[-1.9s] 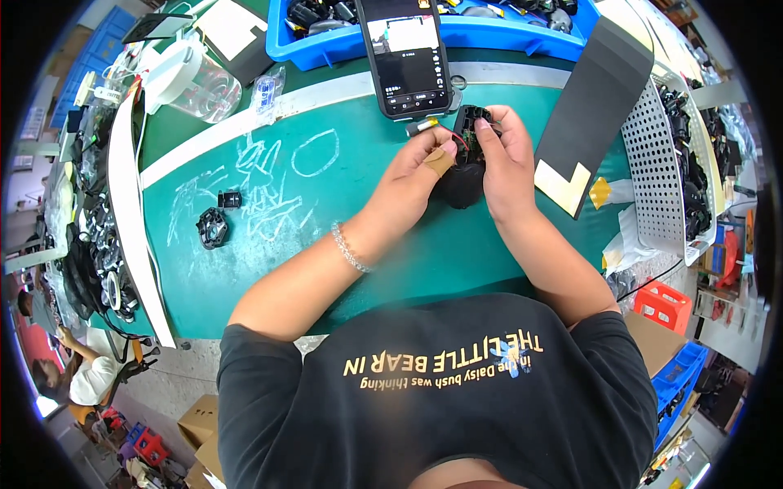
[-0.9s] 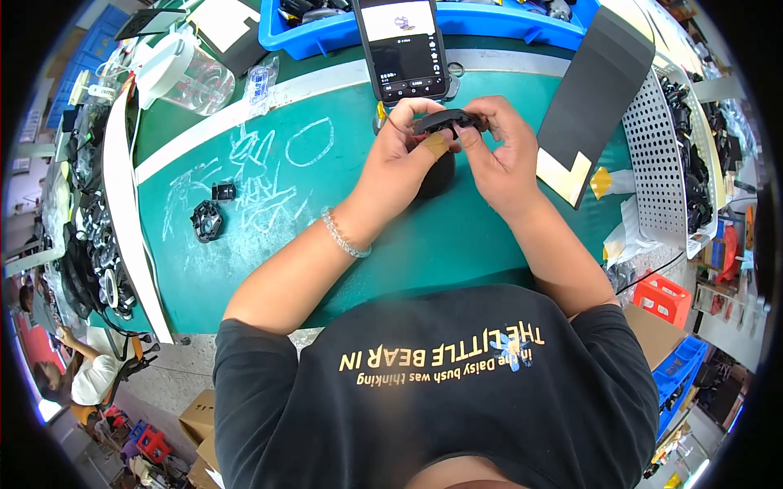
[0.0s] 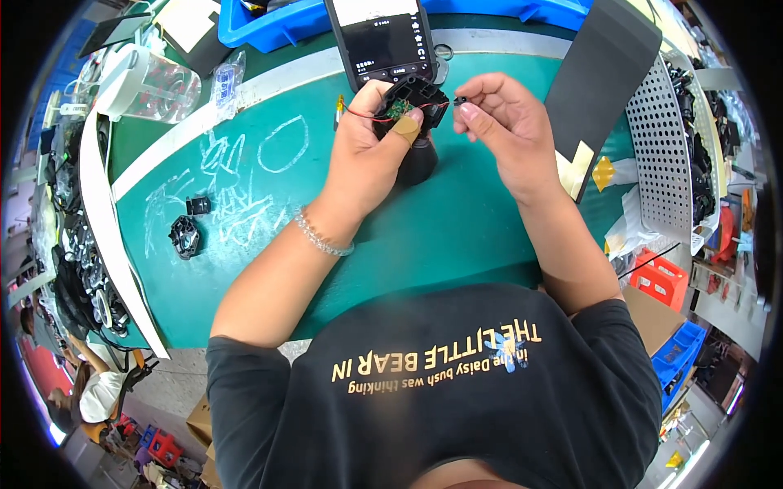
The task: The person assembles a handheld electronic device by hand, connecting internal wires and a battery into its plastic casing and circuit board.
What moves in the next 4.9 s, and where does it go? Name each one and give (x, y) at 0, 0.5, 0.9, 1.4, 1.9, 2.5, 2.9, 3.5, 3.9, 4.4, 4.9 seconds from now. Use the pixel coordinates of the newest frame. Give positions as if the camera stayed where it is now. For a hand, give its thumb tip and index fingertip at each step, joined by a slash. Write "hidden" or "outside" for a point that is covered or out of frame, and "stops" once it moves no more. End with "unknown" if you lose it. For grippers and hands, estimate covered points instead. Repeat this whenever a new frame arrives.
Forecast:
black device casing with wired battery: (412, 105) (411, 109) (406, 107) (400, 107) (418, 119) (427, 122) (427, 122) (430, 132) (434, 146) (425, 125) (429, 123)
left hand: (422, 112)/(419, 95) (422, 116)/(417, 98) (418, 115)/(412, 96) (408, 116)/(397, 96) (430, 131)/(425, 113) (434, 136)/(431, 118) (429, 140)/(431, 118) (430, 149)/(439, 122) (430, 158)/(443, 136) (440, 137)/(435, 124) (437, 137)/(430, 123)
right hand: (461, 110)/(459, 96) (454, 114)/(453, 114) (438, 131)/(434, 123) (438, 125)/(434, 116) (451, 121)/(455, 107) (455, 118)/(460, 111) (455, 120)/(463, 111) (457, 129)/(452, 114) (459, 145)/(459, 133) (446, 125)/(458, 108) (436, 118)/(455, 109)

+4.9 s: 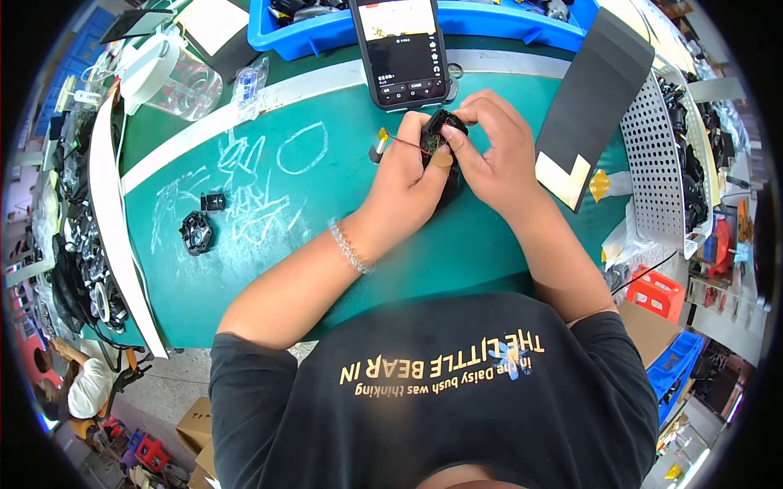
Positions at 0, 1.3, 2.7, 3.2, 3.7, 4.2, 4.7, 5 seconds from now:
black device casing with wired battery: (442, 134) (450, 156) (448, 137) (456, 157) (485, 225) (467, 192) (468, 194) (459, 192)
left hand: (448, 148)/(442, 135) (451, 169)/(447, 150) (454, 152)/(449, 136) (457, 153)/(460, 139) (478, 245)/(486, 237) (469, 194)/(471, 182) (465, 197)/(480, 179) (462, 188)/(472, 171)
right hand: (449, 130)/(466, 122) (469, 139)/(465, 145) (450, 140)/(455, 135) (471, 146)/(468, 121) (459, 225)/(452, 195) (477, 131)/(472, 135) (480, 139)/(477, 127) (581, 160)/(589, 140)

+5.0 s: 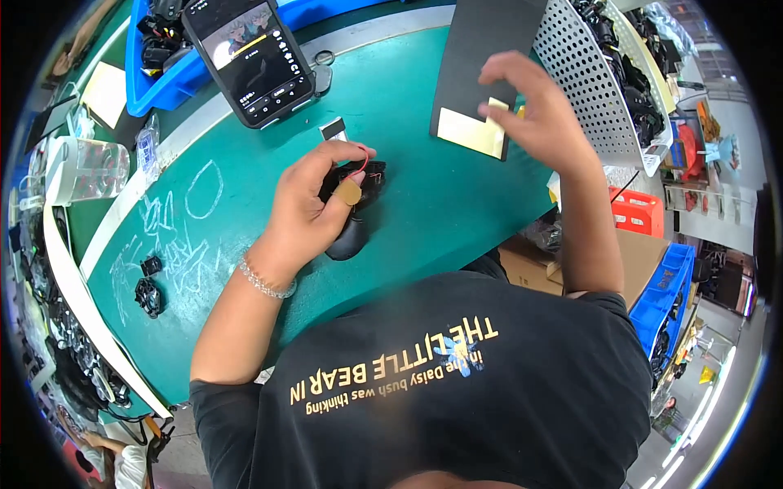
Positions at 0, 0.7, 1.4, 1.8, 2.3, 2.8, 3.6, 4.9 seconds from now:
black adhesive foam sheet: (487, 55) (487, 55) (492, 35) (497, 39) (486, 35) stops
small black foam strip: hidden hidden hidden (493, 84) (488, 68) (405, 120) (348, 130) (363, 137)
left hand: (359, 178)/(364, 157) (363, 175)/(370, 158) (365, 175)/(369, 156) (361, 173)/(365, 155) (360, 176)/(366, 154) (357, 178)/(367, 155) (352, 181)/(356, 157) (362, 194)/(368, 181)
right hand: (490, 105)/(493, 80) (497, 118)/(498, 105) (504, 93)/(500, 89) (501, 69)/(500, 70) (506, 60)/(490, 55) (413, 114)/(396, 94) (345, 133)/(341, 118) (346, 164)/(345, 141)

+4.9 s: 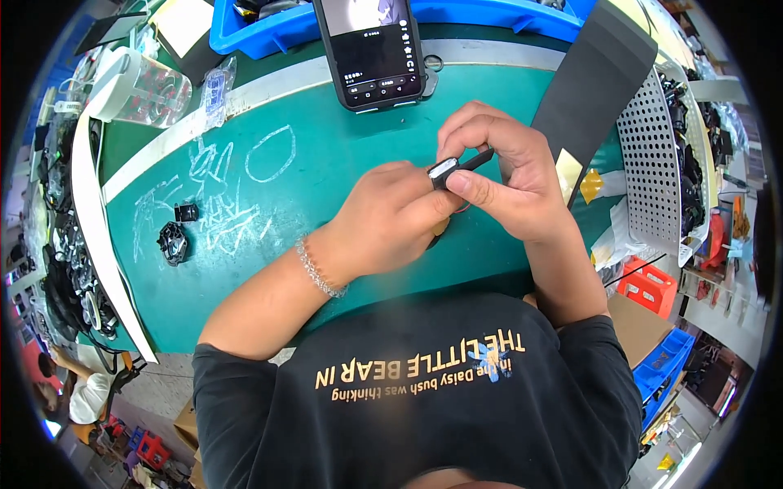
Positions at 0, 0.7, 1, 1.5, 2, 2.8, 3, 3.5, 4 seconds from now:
black device casing with wired battery: (450, 210) (469, 219) (468, 220) (463, 222) (469, 228) (407, 146) (413, 138) (428, 158) (457, 201)
small black foam strip: (472, 163) (468, 194) (464, 188) (457, 202) (464, 216) (467, 135) hidden hidden hidden
left hand: (438, 210)/(453, 202) (454, 226)/(475, 224) (449, 226)/(473, 220) (451, 230)/(470, 226) (452, 242)/(452, 240) (417, 143)/(406, 123) (419, 142)/(417, 119) (437, 171)/(433, 135) (447, 212)/(464, 169)
right hand: (448, 182)/(453, 160) (482, 196)/(452, 187) (472, 187)/(460, 158) (469, 207)/(457, 190) (462, 254)/(454, 213) (455, 140)/(453, 128) (459, 123)/(457, 112) (489, 127)/(470, 117) (467, 149)/(480, 144)

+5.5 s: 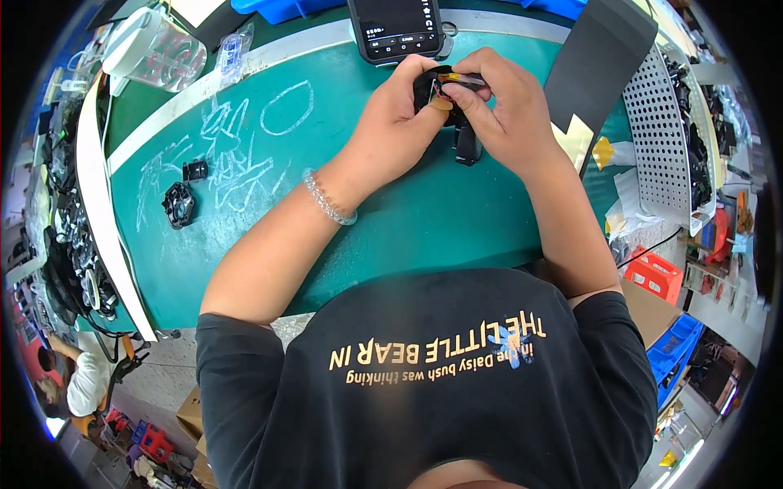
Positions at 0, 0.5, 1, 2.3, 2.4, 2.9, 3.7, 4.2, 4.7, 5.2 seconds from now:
black device casing with wired battery: (440, 94) (441, 91) (445, 94) (427, 101) (427, 99) (426, 87) (429, 87) (438, 85) (434, 93) (426, 91)
left hand: (449, 100)/(450, 78) (448, 96)/(451, 79) (447, 101)/(455, 80) (421, 92)/(441, 92) (421, 93)/(440, 90) (420, 87)/(437, 75) (433, 92)/(449, 71) (428, 83)/(443, 72) (430, 88)/(439, 77) (427, 85)/(436, 65)
right hand: (447, 90)/(459, 76) (457, 87)/(461, 68) (468, 78)/(476, 77) (442, 78)/(454, 80) (443, 79)/(459, 79) (450, 95)/(450, 84) (437, 80)/(446, 87) (455, 68)/(460, 61) (447, 79)/(458, 83) (445, 86)/(452, 69)

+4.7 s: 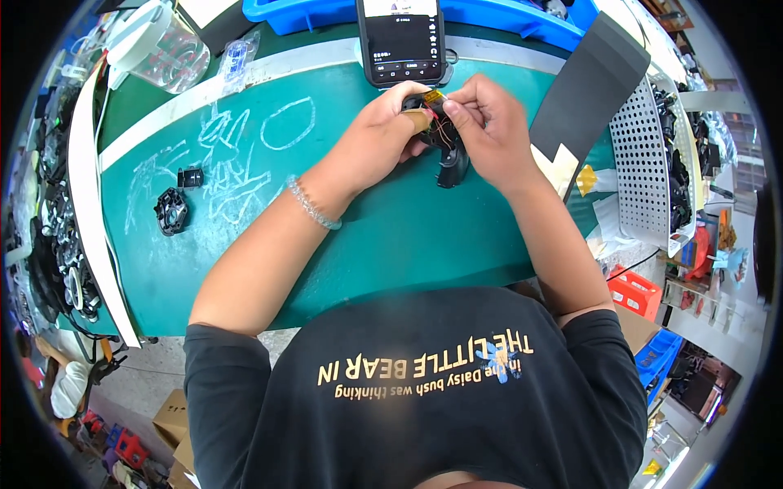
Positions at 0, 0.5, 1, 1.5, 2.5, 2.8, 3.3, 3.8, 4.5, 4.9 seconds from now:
black device casing with wired battery: (432, 120) (425, 118) (416, 119) (405, 105) hidden hidden hidden hidden hidden hidden
black device casing with wired battery: hidden hidden hidden hidden hidden hidden hidden outside (521, 68) (448, 124)
left hand: (429, 115)/(438, 105) (427, 113)/(437, 92) (424, 118)/(433, 99) (404, 109)/(401, 78) (417, 113)/(421, 96) (434, 121)/(440, 110) (449, 145)/(454, 131) (452, 139)/(457, 126) (402, 79)/(424, 80) (415, 78)/(462, 102)
right hand: (445, 107)/(455, 111) (445, 115)/(452, 99) (442, 113)/(448, 107) (426, 117)/(438, 96) (669, 113)/(672, 107) (638, 29)/(646, 15) outside outside (513, 45)/(501, 35) (461, 119)/(472, 93)

